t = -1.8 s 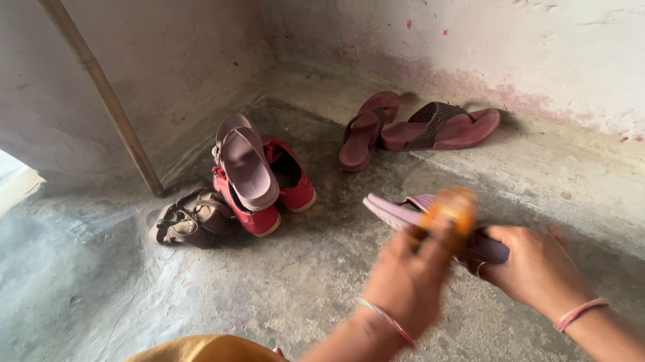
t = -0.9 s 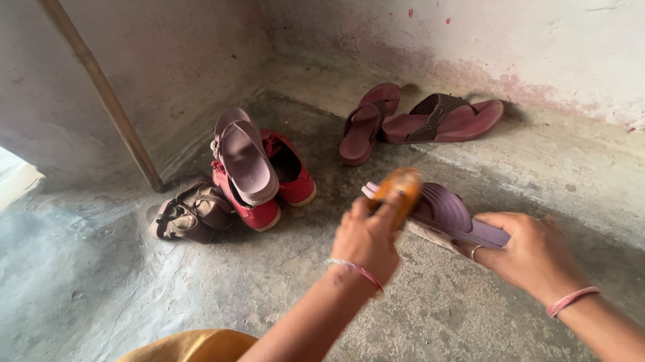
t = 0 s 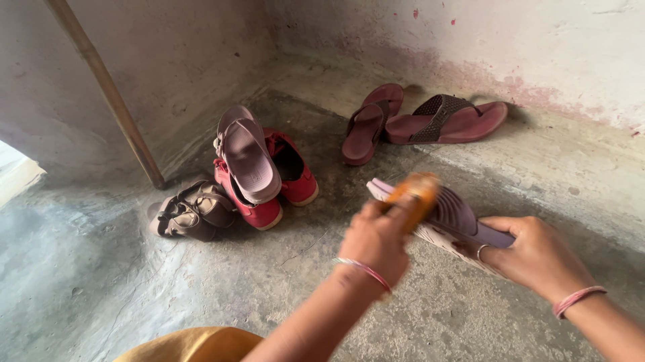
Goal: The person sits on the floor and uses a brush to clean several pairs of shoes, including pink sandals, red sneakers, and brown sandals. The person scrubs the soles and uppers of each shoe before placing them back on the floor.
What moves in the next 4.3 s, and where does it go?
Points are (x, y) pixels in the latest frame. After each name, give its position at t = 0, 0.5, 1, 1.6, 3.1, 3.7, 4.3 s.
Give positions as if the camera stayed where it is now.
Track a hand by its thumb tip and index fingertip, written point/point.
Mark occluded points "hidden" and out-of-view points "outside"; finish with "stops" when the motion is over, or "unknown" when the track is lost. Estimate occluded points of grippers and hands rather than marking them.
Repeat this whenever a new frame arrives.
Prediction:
orange shoe brush: (407, 204) (431, 216) (444, 228) (438, 226) (390, 204) (414, 215) (423, 218)
lilac flip-flop with flower: (447, 219) (445, 219) (429, 211) (426, 209) (442, 220) (446, 222) (449, 222)
left hand: (396, 244)/(406, 205) (411, 255)/(427, 213) (425, 267)/(442, 221) (423, 272)/(435, 220) (383, 243)/(389, 196) (395, 261)/(412, 215) (399, 268)/(422, 218)
right hand: (463, 249)/(471, 235) (459, 251)/(477, 253) (458, 252)/(467, 243) (457, 250)/(468, 242) (453, 259)/(462, 243) (455, 257)/(466, 247) (451, 254)/(472, 255)

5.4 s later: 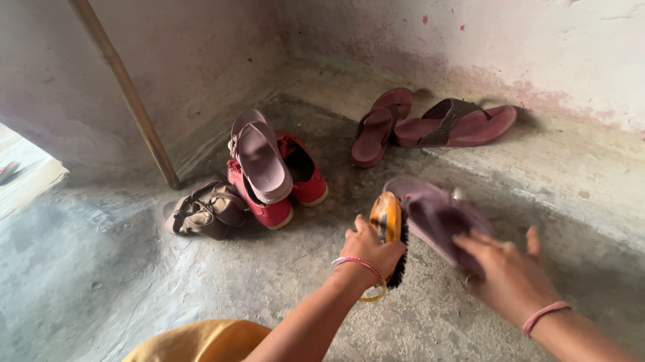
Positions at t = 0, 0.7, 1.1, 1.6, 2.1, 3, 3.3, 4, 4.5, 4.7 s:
orange shoe brush: (388, 233) (352, 258) stops
lilac flip-flop with flower: (443, 223) (448, 227) (442, 218) (442, 220) (523, 220) (518, 236) (511, 235) (505, 251) (597, 230) (641, 230)
lilac flip-flop with flower: (260, 155) (265, 152) (257, 143) (260, 145) (399, 159) (454, 225) (449, 220) (449, 216) (529, 194) (577, 186)
left hand: (397, 248)/(352, 217) (327, 186)/(308, 162) (309, 166)/(290, 146) (305, 158)/(287, 150) (435, 194)/(413, 166) (422, 258)/(424, 226) (428, 257)/(417, 223) (427, 260)/(420, 217) (507, 249)/(496, 199) (560, 253)/(531, 193)
right hand: (464, 273)/(450, 237) (431, 270)/(427, 224) (428, 262)/(427, 227) (438, 253)/(432, 230) (536, 195)/(525, 193) (461, 235)/(468, 213) (460, 233)/(469, 218) (456, 238)/(459, 210) (525, 199)/(557, 198) (573, 191)/(596, 197)

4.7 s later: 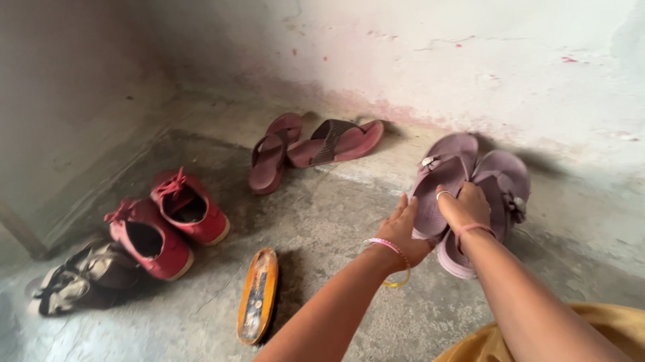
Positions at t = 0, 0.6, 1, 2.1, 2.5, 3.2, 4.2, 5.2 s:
orange shoe brush: (258, 296) (258, 296) (258, 296) (258, 296) (258, 296) (258, 296) (258, 296) (300, 239)
lilac flip-flop with flower: (489, 211) (497, 206) (505, 208) stops
lilac flip-flop with flower: (441, 184) (443, 191) (459, 189) stops
red lace-up sneaker: (150, 239) (150, 239) (150, 239) (162, 233) (259, 215) (320, 253) (327, 261) (314, 276)
red lace-up sneaker: (190, 206) (190, 206) (190, 206) (207, 215) (317, 216) (384, 245) (381, 251) (361, 249)
left hand: (437, 243)/(411, 196) (395, 279)/(380, 234) (370, 263)/(359, 225) (239, 229)/(217, 222) (339, 245)/(318, 233) (340, 280)/(315, 237) (348, 308)/(310, 262) (316, 252)/(309, 214)
right hand: (440, 188)/(458, 190) (444, 192)/(465, 173) (420, 203)/(438, 169) (338, 257)/(337, 214) (368, 216)/(380, 191) (411, 259)/(406, 216) (390, 267)/(396, 226) (390, 273)/(374, 226)

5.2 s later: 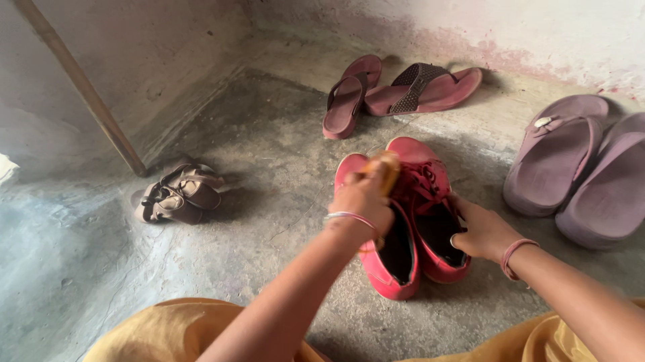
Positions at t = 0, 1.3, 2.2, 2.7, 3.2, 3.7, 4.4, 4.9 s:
orange shoe brush: (377, 186) (365, 181) (327, 157) (350, 173) (381, 194) (379, 207) (360, 201) (349, 201)
red lace-up sneaker: (378, 229) (394, 237) (402, 241) (401, 242) (404, 246) (409, 250) stops
red lace-up sneaker: (430, 209) (423, 192) stops
left hand: (383, 205)/(379, 166) (377, 192)/(363, 157) (333, 168)/(330, 143) (353, 186)/(358, 155) (377, 217)/(382, 177) (385, 238)/(367, 187) (363, 228)/(355, 182) (352, 227)/(348, 182)
right hand: (459, 238)/(445, 188) (425, 232)/(421, 187) (439, 222)/(423, 191) (437, 226)/(424, 191) (437, 231)/(451, 193) (443, 233)/(452, 191) (431, 236)/(449, 216) (431, 235)/(440, 210)

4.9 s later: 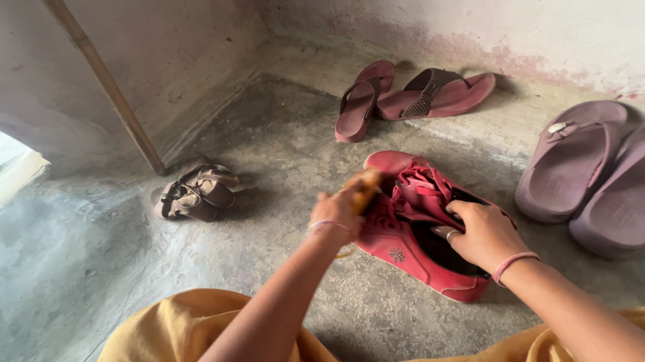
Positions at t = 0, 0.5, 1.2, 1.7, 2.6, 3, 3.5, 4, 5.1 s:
orange shoe brush: (358, 196) (357, 198) (356, 207) (351, 195) (333, 200) (344, 181) (409, 162) (426, 148) (347, 164)
red lace-up sneaker: (413, 246) (417, 246) (418, 244) (416, 236) (411, 234) (409, 230) (407, 230) stops
left hand: (361, 222)/(358, 179) (365, 228)/(356, 177) (379, 248)/(339, 169) (386, 215)/(338, 161) (359, 209)/(319, 162) (349, 204)/(350, 172) (407, 182)/(412, 156) (411, 165)/(414, 146) (348, 179)/(344, 157)
right hand: (437, 231)/(447, 208) (441, 228)/(451, 214) (449, 219)/(452, 211) (448, 215)/(454, 215) (441, 220)/(448, 210) (436, 219)/(443, 207) stops

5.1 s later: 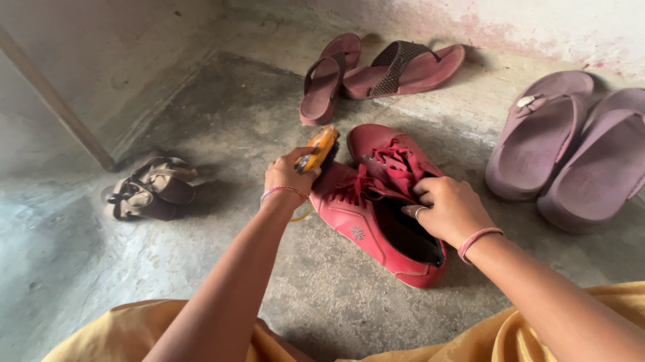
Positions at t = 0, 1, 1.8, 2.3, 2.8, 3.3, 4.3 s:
orange shoe brush: (315, 155) (343, 178) (343, 178) (363, 173) (334, 171) (340, 174) (338, 181)
red lace-up sneaker: (378, 224) (382, 233) stops
red lace-up sneaker: (399, 166) (403, 166) (412, 179) stops
left hand: (318, 171)/(312, 148) (346, 207)/(337, 170) (348, 203)/(338, 170) (361, 200)/(357, 163) (343, 189)/(338, 159) (345, 201)/(337, 165) (342, 209)/(339, 171)
right hand: (407, 212)/(415, 193) (438, 164)/(428, 160) (409, 228)/(420, 178) (417, 217)/(424, 163) (420, 224)/(420, 167) (419, 222)/(419, 167) (415, 223)/(418, 172)

